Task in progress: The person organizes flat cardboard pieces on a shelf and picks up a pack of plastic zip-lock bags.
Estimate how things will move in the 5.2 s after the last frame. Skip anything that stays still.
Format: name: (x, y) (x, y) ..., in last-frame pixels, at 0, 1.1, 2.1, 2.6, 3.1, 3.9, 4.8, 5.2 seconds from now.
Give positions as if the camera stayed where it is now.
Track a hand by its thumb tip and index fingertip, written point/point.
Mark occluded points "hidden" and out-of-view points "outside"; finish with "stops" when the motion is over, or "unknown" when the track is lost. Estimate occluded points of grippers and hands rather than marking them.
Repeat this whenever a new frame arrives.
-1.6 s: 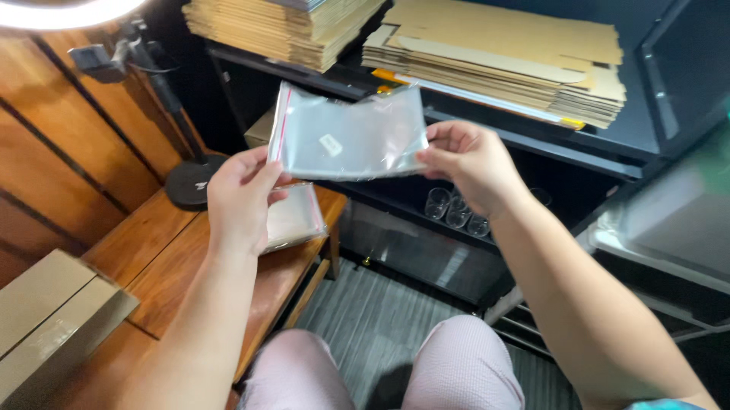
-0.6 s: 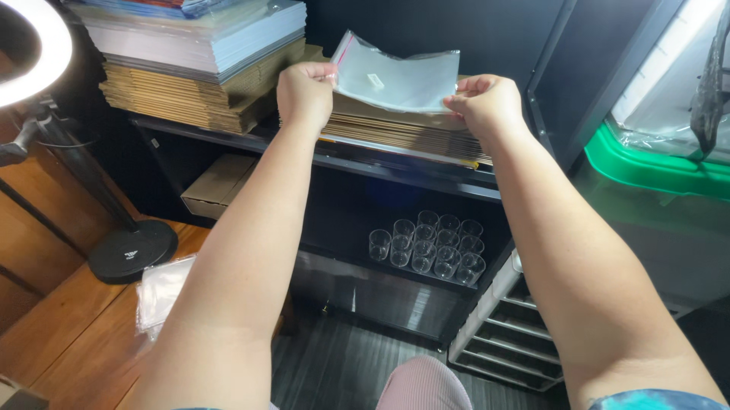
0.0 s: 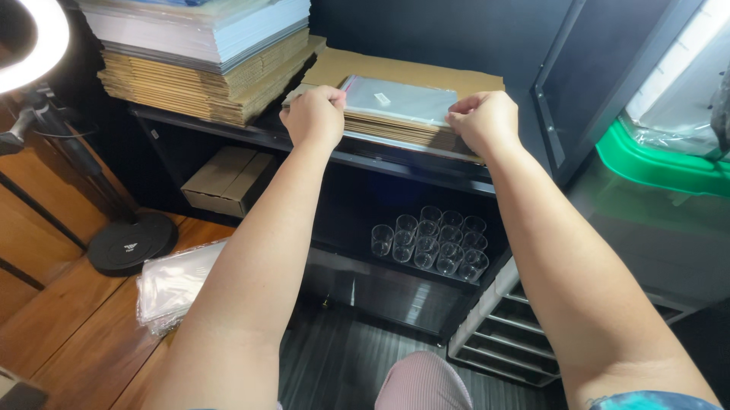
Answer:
pack of clear plastic bags with red strip: (182, 280) (182, 280) (182, 280) (165, 283) (172, 281) (177, 287) (308, 132) (388, 75)
left hand: (340, 103)/(344, 102) (208, 275)/(206, 271) (177, 326)/(153, 311) (171, 325)/(153, 312) (154, 318)/(147, 311) (145, 319)/(138, 317) (265, 167)/(249, 137) (328, 99)/(325, 69)
right hand: (452, 117)/(454, 110) (314, 259)/(311, 254) (247, 298)/(252, 273) (252, 288)/(258, 269) (260, 280)/(267, 259) (255, 277)/(262, 263) (397, 143)/(404, 125) (450, 101)/(456, 86)

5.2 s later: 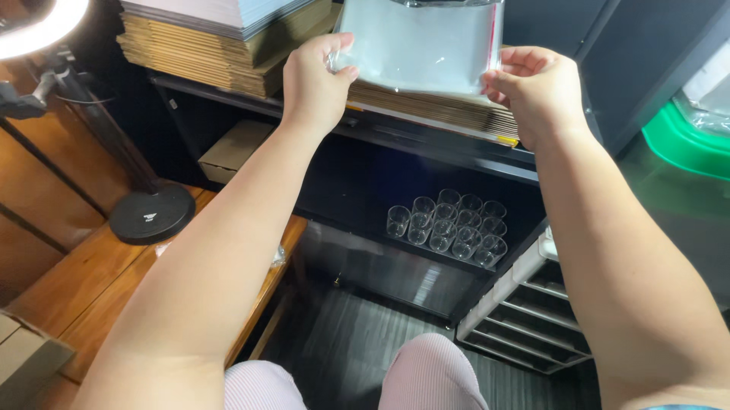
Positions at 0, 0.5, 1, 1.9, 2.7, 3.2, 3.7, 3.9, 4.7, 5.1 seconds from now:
pack of clear plastic bags with red strip: (420, 43) (436, 48) (430, 68) (430, 85) stops
pack of clear plastic bags with pink strip: (196, 258) (196, 258) (196, 258) (196, 258) (196, 258) (196, 258) (177, 265) (178, 265) (179, 271) (181, 280)
left hand: (352, 70)/(350, 37) (373, 56)/(373, 25) (368, 72)/(369, 52) (353, 77)/(345, 58) (183, 291)/(172, 284) (182, 300)/(174, 292) (175, 291)/(172, 289) (175, 289)/(171, 290) (176, 290)/(172, 291) (182, 296)/(168, 294)
right hand: (481, 76)/(489, 59) (491, 68)/(493, 57) (482, 82)/(493, 72) (513, 49)/(517, 41) (380, 164)/(382, 155) (301, 245)/(300, 234) (283, 252)/(286, 244) (284, 252)/(287, 245) (281, 263)/(287, 251) (283, 271)/(287, 258)

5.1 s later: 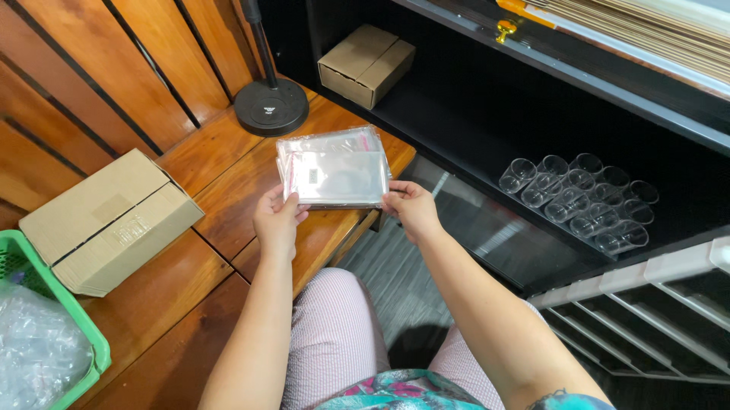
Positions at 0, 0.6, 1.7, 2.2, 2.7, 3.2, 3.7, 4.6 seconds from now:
pack of clear plastic bags with pink strip: (336, 178) (338, 182) (488, 69) outside outside outside outside outside
left hand: (294, 193)/(280, 188) (296, 198)/(280, 187) (400, 75)/(380, 42) outside outside outside outside (365, 134)/(364, 122)
right hand: (384, 196)/(389, 184) (384, 200)/(390, 185) (539, 118)/(547, 94) outside outside outside outside (648, 58)/(657, 43)

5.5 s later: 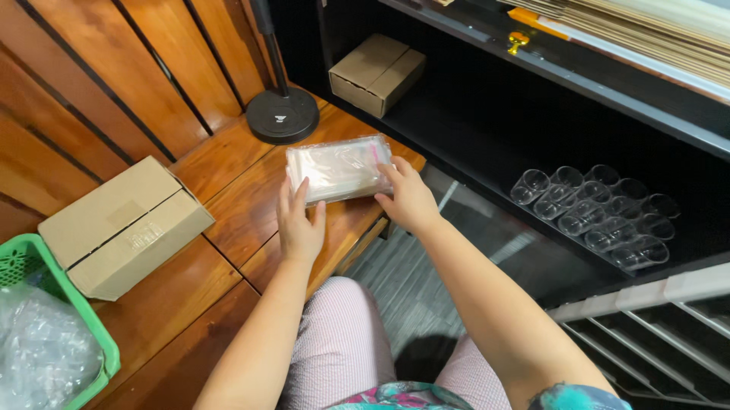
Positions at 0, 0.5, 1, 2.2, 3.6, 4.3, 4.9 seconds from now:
pack of clear plastic bags with pink strip: (340, 169) (340, 169) (340, 169) (340, 169) (335, 163) (344, 150) (346, 153)
left hand: (323, 203)/(307, 179) (322, 205)/(310, 183) (320, 206)/(311, 186) (318, 207)/(310, 187) (312, 181)/(300, 165) (307, 160)/(298, 155) (312, 171)/(308, 167)
right hand: (378, 197)/(378, 167) (351, 200)/(352, 170) (358, 211)/(353, 171) (354, 207)/(353, 173) (354, 211)/(352, 173) (385, 159)/(392, 139) (389, 161)/(392, 152)

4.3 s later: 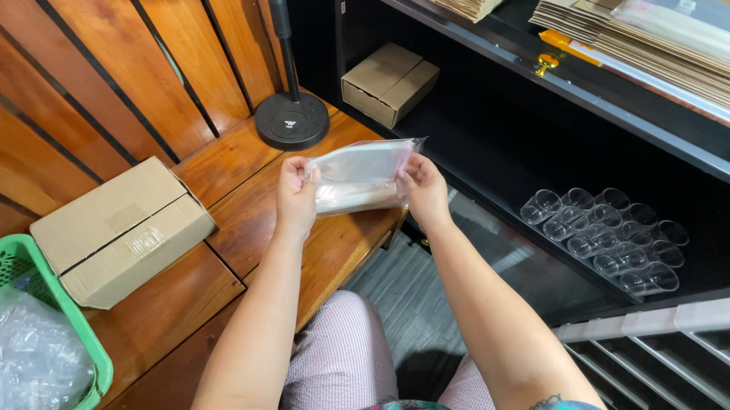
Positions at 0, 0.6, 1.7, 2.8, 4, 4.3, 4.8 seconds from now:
pack of clear plastic bags with pink strip: (360, 166) (359, 168) (561, 62) (684, 2) (674, 25) stops
left hand: (317, 172)/(308, 167) (321, 183)/(317, 179) (519, 83)/(514, 53) outside (428, 122)/(420, 101) (328, 181)/(320, 172) (321, 202)/(298, 189)
right hand: (397, 174)/(404, 154) (400, 176)/(403, 167) (698, 110)/outside outside outside (519, 138)/(527, 130) (389, 209)/(388, 195)

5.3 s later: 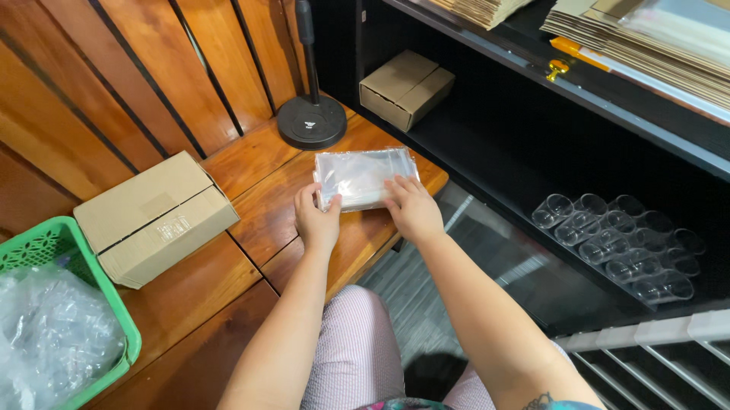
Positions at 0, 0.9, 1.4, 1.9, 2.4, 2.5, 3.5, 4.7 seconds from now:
pack of clear plastic bags: (365, 177) (365, 174) (363, 173) (364, 172) (364, 172) (364, 172) (367, 168) (443, 148)
left hand: (339, 198)/(319, 186) (329, 188)/(321, 179) (330, 190)/(321, 181) (331, 190)/(321, 181) (332, 190)/(322, 181) (331, 190)/(322, 181) (332, 187)/(326, 180) (371, 170)/(365, 155)
right hand: (384, 202)/(385, 183) (390, 199)/(386, 182) (390, 199)/(385, 182) (390, 199)/(386, 182) (390, 199)/(386, 182) (390, 199)/(386, 182) (403, 188)/(399, 174) (492, 172)/(502, 154)

